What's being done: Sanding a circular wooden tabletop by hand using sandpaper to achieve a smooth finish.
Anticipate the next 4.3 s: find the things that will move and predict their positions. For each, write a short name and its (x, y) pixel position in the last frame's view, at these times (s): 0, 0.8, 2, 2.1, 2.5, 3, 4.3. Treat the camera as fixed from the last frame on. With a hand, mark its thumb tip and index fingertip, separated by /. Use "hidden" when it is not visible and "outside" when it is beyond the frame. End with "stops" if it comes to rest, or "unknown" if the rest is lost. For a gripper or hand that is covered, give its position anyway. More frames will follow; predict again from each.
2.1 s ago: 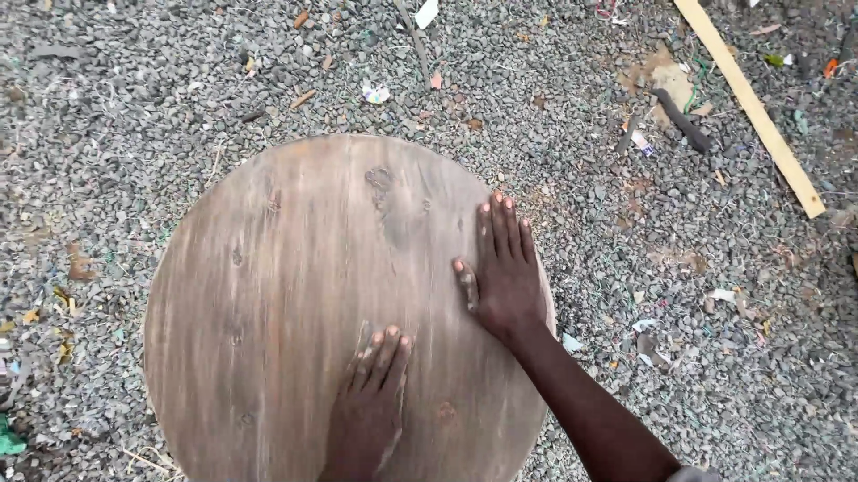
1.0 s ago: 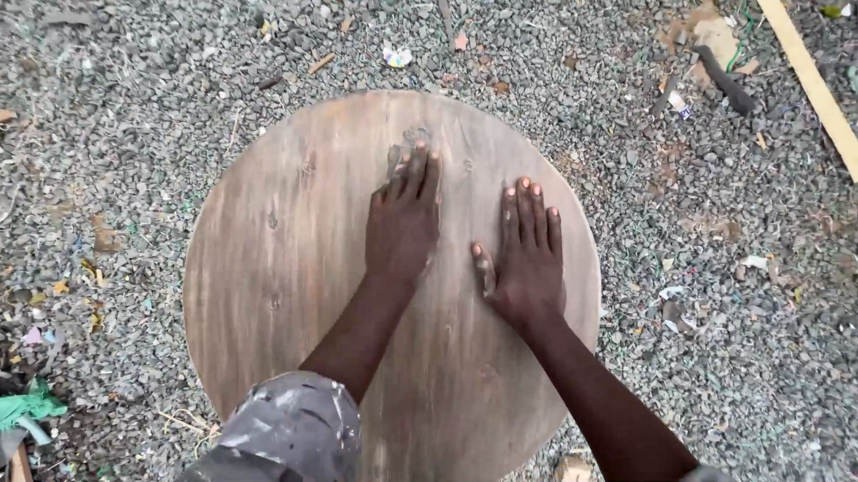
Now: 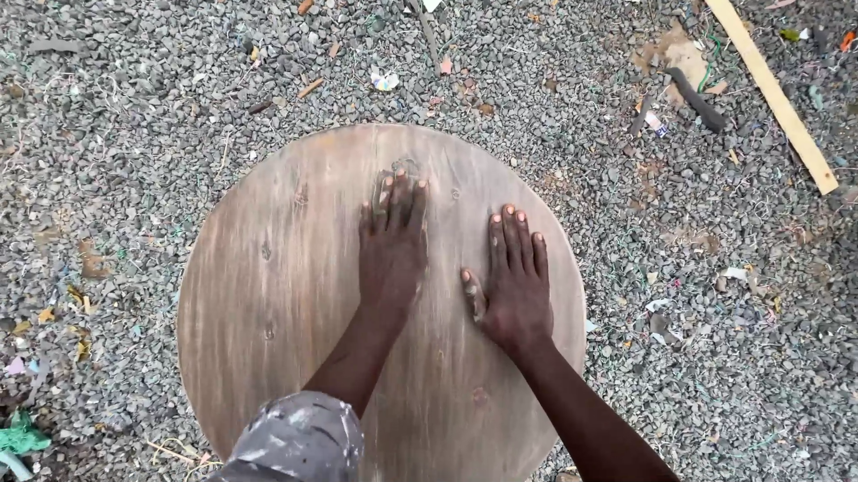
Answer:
small gray square of sandpaper: (398, 198) (436, 174) (359, 476) outside (397, 479) (392, 404) (390, 373)
left hand: (424, 239)/(423, 199) (459, 226)/(463, 185) outside/(368, 454) outside/(339, 466) (415, 480)/(403, 460) (383, 388)/(376, 359) (399, 348)/(378, 321)
right hand: (462, 272)/(494, 218) (474, 270)/(496, 219) (436, 442)/(457, 391) outside/(435, 469) (463, 397)/(489, 348) (455, 372)/(491, 322) (458, 378)/(493, 329)

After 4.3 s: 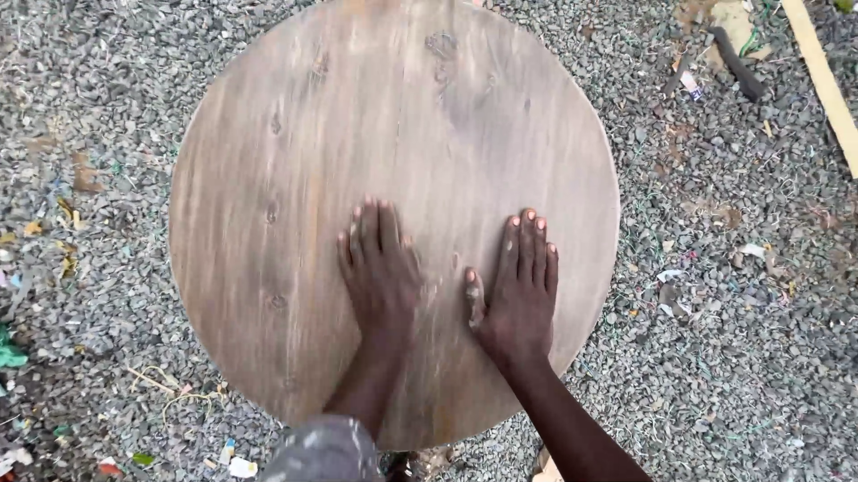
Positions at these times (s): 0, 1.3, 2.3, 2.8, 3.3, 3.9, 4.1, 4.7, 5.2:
small gray square of sandpaper: (398, 264) (463, 148) (479, 370) (533, 233) (523, 174) (389, 403) (348, 403) (347, 265) (342, 301)
left hand: (410, 239)/(392, 205) (469, 135)/(460, 97) (392, 321)/(387, 288) (416, 307)/(403, 271) (413, 303)/(405, 271) (391, 425)/(390, 378) (378, 457)/(345, 404) (378, 290)/(360, 247) (365, 329)/(368, 289)
right hand: (472, 271)/(517, 221) (526, 276)/(523, 230) (432, 389)/(463, 341) (476, 249)/(516, 206) (463, 203)/(512, 152) (401, 454)/(405, 387) (360, 434)/(364, 372) (388, 214)/(402, 160) (407, 55)/(444, 2)

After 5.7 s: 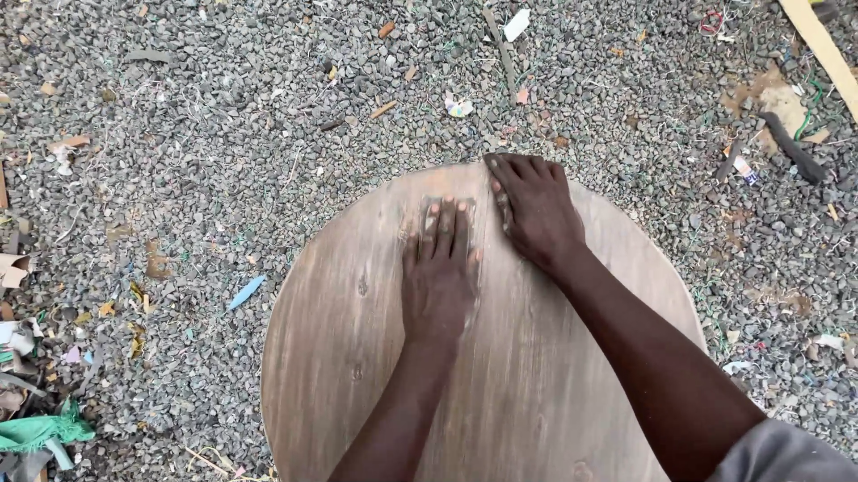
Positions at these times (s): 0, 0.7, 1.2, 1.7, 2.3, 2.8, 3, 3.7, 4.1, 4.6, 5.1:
small gray square of sandpaper: (448, 225) (444, 187) (448, 205) (462, 184) (464, 180) (474, 181) (473, 199) (485, 199) (469, 164) (450, 225) (424, 190)
left hand: (478, 248)/(463, 207) (474, 215)/(462, 175) (472, 242)/(473, 188) (488, 214)/(482, 173) (494, 210)/(485, 170) (487, 220)/(498, 169) (484, 232)/(499, 172) (498, 228)/(504, 177) (500, 199)/(489, 160) (467, 244)/(461, 198) (448, 222)/(441, 178)
right hand: (493, 187)/(488, 163) (503, 147)/(480, 161) (531, 145)/(502, 124) (534, 142)/(511, 115) (544, 137)/(519, 111) (561, 137)/(542, 112) (559, 131)/(543, 107) (566, 132)/(549, 108) (533, 138)/(525, 114) (497, 164)/(485, 121) (462, 167)/(465, 132)

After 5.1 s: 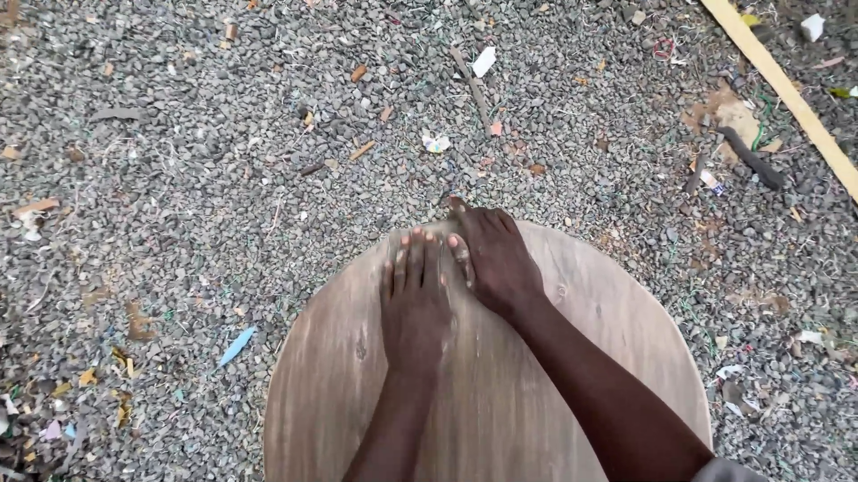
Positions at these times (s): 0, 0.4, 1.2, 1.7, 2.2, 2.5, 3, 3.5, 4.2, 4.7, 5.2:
small gray square of sandpaper: (417, 256) (418, 236) (414, 298) (401, 253) (396, 307) (394, 313) (341, 371) (304, 403) (289, 388) (260, 404) (280, 353)
left hand: (444, 284)/(433, 243) (443, 268)/(435, 227) (437, 308)/(426, 266) (432, 289)/(416, 249) (423, 326)/(408, 279) (420, 332)/(405, 290) (371, 387)/(356, 348) (328, 422)/(320, 381) (313, 404)/(307, 367) (289, 413)/(282, 377) (309, 378)/(302, 342)
right hand: (453, 236)/(452, 199) (463, 232)/(462, 197) (454, 238)/(450, 210) (428, 232)/(425, 223) (431, 239)/(416, 222) (418, 241)/(412, 226) (347, 273)/(358, 266) (334, 278)/(338, 274) (337, 279)/(341, 276) (322, 292)/(332, 286) (320, 294)/(328, 287)

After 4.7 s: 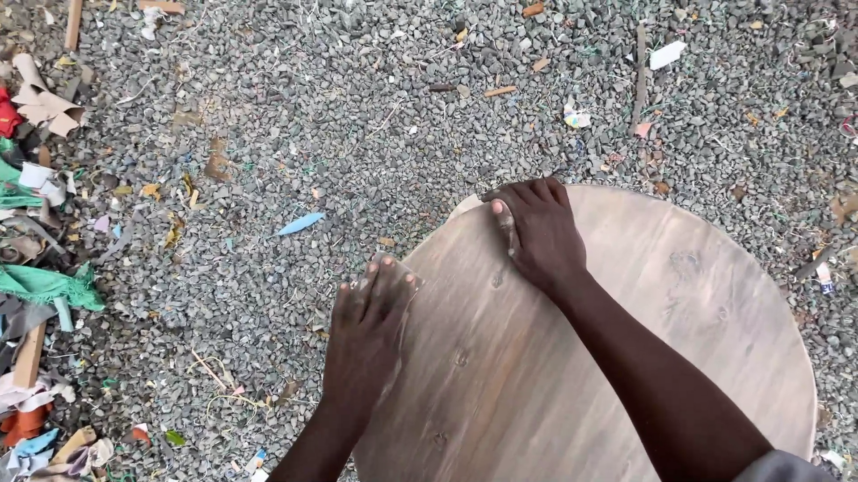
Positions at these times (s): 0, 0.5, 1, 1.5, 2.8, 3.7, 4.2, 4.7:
small gray square of sandpaper: (387, 285) (418, 247) (434, 226) (411, 279) (346, 412) (362, 329) (358, 336) (363, 317)
left hand: (409, 306)/(418, 269) (434, 283)/(442, 246) (449, 270)/(458, 230) (439, 322)/(435, 272) (330, 376)/(340, 378) (354, 294)/(346, 290) (356, 302)/(344, 293) (375, 300)/(355, 292)
right hand: (498, 206)/(493, 206) (498, 207)/(490, 205) (501, 206)/(492, 204) (499, 204)/(488, 202) (375, 367)/(375, 311) (426, 237)/(437, 226) (431, 231)/(445, 194) (432, 232)/(446, 195)

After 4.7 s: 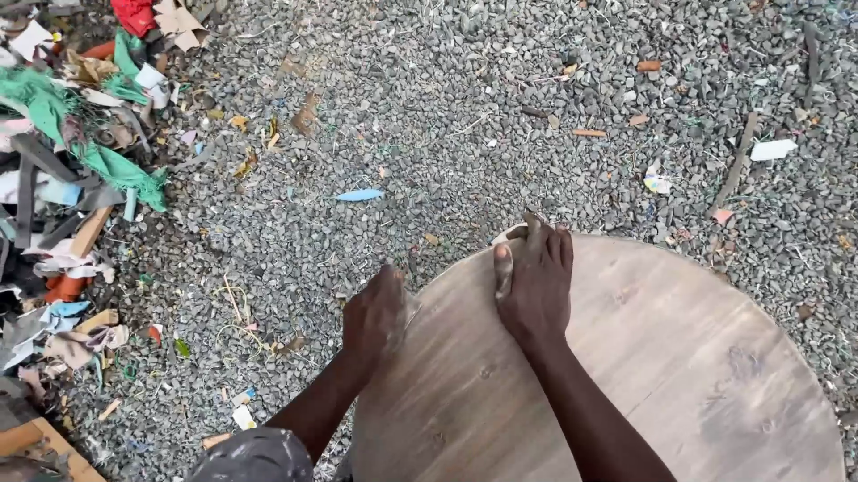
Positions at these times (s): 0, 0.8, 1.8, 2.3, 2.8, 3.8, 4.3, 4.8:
small gray square of sandpaper: (399, 304) (431, 286) (311, 395) (342, 424) (360, 400) (365, 380) (368, 384) (351, 378)
left hand: (416, 292)/(400, 278) (435, 268)/(421, 255) (318, 381)/(307, 347) (376, 406)/(338, 340) (385, 384)/(368, 329) (395, 379)/(380, 322) (389, 383)/(374, 329) (375, 377)/(356, 322)
right hand: (497, 246)/(518, 216) (503, 247)/(521, 216) (367, 384)/(398, 332) (471, 348)/(542, 316) (461, 341)/(521, 309) (453, 349)/(483, 304) stops

